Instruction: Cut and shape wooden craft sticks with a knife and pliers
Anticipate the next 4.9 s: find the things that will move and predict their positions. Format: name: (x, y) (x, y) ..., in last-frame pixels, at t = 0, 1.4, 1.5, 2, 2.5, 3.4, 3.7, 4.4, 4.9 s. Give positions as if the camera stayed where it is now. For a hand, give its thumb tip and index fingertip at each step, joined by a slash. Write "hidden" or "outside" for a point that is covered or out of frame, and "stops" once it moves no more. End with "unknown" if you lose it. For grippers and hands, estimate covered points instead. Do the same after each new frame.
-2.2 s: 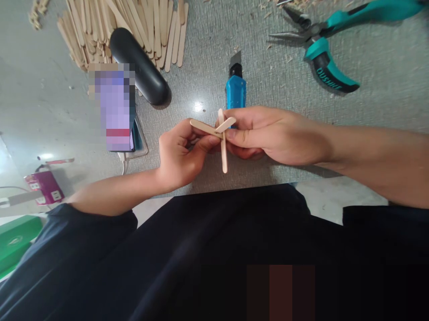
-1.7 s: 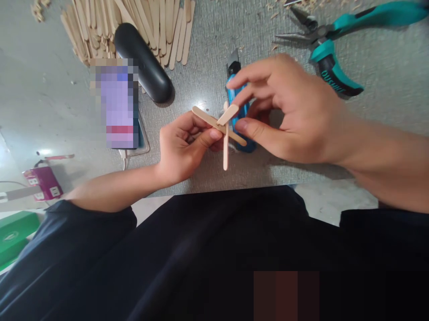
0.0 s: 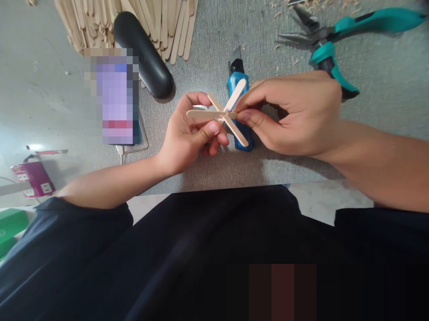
left hand: (231, 118)/(211, 107) (228, 117)/(217, 109) (227, 119)/(218, 110) (224, 123)/(218, 107) (228, 127)/(214, 95) (224, 111)/(207, 92) (222, 115)/(208, 90) (226, 123)/(210, 93) (229, 123)/(215, 95)
right hand: (232, 111)/(232, 123) (228, 137)/(217, 99) (227, 151)/(220, 92) (233, 139)/(230, 79) (235, 119)/(222, 114) (237, 131)/(231, 135) (238, 131)/(244, 135) (229, 148)/(236, 141) (234, 115)/(233, 121)

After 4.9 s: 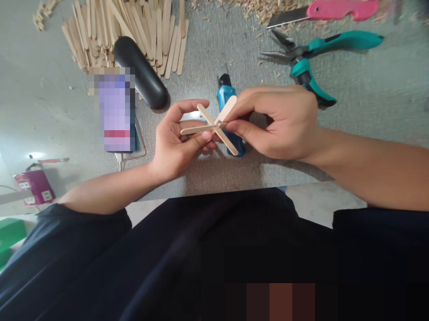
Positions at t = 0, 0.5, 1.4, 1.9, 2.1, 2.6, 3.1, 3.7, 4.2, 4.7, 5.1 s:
star of interlocked wooden craft sticks: (215, 127) (220, 121) (214, 128) (212, 126) (217, 115) outside outside outside hidden hidden hidden
blue utility knife: (229, 110) (229, 110) (229, 110) (229, 110) (229, 110) (229, 110) (229, 110) (229, 110) (229, 110) (252, 89) (341, 10)
left hand: (218, 132)/(206, 107) (221, 133)/(215, 127) (207, 127)/(212, 127) (207, 127)/(208, 121) (200, 126)/(197, 100) (196, 123)/(200, 119) (203, 128)/(206, 126) (203, 129)/(210, 129) (212, 143)/(219, 141) (231, 181)/(220, 186) (174, 87)/(171, 94)
right hand: (223, 124)/(222, 129) (228, 121)/(231, 123) (220, 148)/(210, 137) (223, 137)/(214, 128) (236, 111)/(227, 116) outside outside outside (257, 49)/(253, 52) (236, 102)/(241, 73) (283, 49)/(288, 13)

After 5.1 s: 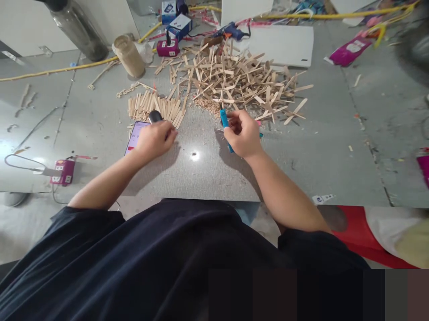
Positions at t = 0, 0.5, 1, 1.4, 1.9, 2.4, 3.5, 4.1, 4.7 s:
blue utility knife: (225, 126) (229, 121) (233, 117) (232, 118) (227, 123) (239, 116) (254, 118) (318, 90) (309, 90)
teal-handled needle-nose pliers: (235, 134) (235, 134) (235, 134) (235, 134) (235, 134) (235, 134) (244, 124) (286, 92) (282, 94)
single wooden craft stick: hidden hidden (182, 121) (185, 148) (191, 177) (197, 161) (220, 154) (240, 174) (205, 132)
left hand: (175, 134)/(173, 136) (174, 115)/(172, 113) (176, 121)/(178, 123) (181, 146)/(175, 145) (185, 167)/(182, 169) (188, 155)/(189, 160) (212, 152)/(210, 155) (232, 171)/(226, 173) (198, 125)/(198, 128)
right hand: (221, 130)/(223, 119) (225, 129)/(226, 116) (227, 127)/(229, 112) (226, 123)/(229, 112) (220, 128)/(223, 122) (231, 122)/(231, 112) (234, 130)/(244, 126) (279, 90)/(289, 93) (272, 97)/(287, 94)

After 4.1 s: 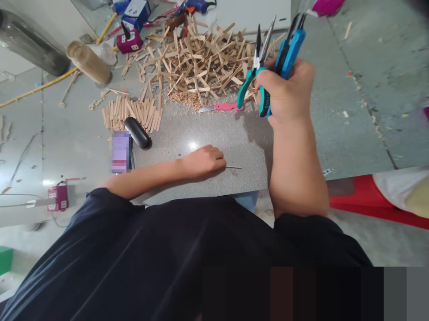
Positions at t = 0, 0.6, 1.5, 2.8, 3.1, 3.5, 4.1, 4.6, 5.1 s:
blue utility knife: (289, 62) (281, 62) (223, 116) (186, 151) (189, 152) (188, 166) (197, 159) (191, 153) (191, 143)
teal-handled needle-nose pliers: (257, 70) (255, 72) (218, 115) (218, 125) stops
single wooden craft stick: (230, 166) (187, 129) (178, 141) (175, 156) (178, 155) (173, 171) (184, 163) (179, 157) (180, 158)
left hand: (221, 165)/(216, 168) (178, 123)/(179, 126) (165, 145)/(169, 147) (176, 190)/(174, 166) (179, 191)/(177, 172) (180, 199)/(184, 199) (179, 202)/(179, 202) (178, 185)/(176, 169) (181, 186)/(182, 163)
right hand: (248, 70)/(262, 70) (247, 77)/(261, 71) (219, 129)/(216, 117) (180, 159)/(188, 158) (186, 157)/(191, 158) (188, 168)/(183, 170) (197, 158)/(197, 161) (184, 161)/(191, 159) (185, 151)/(183, 134)

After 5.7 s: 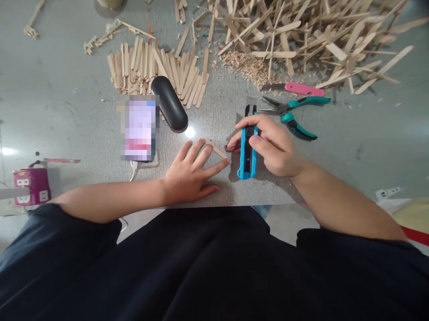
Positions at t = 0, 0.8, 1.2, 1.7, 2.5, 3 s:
blue utility knife: (249, 142) (258, 131) (259, 134) (261, 133) (257, 134) (263, 152)
right hand: (245, 138)/(234, 131) (255, 125)/(250, 126) (249, 129)/(246, 132) (257, 123)/(245, 127) (251, 134)/(243, 120) (266, 141)/(232, 120)

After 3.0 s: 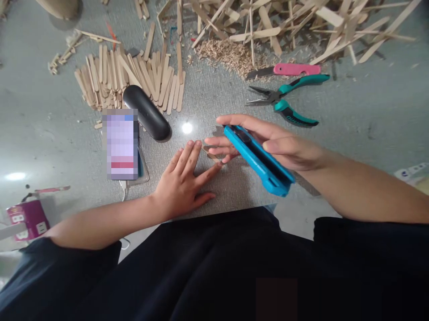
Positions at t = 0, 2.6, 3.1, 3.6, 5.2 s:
blue utility knife: (253, 156) hidden hidden (382, 198) (231, 182)

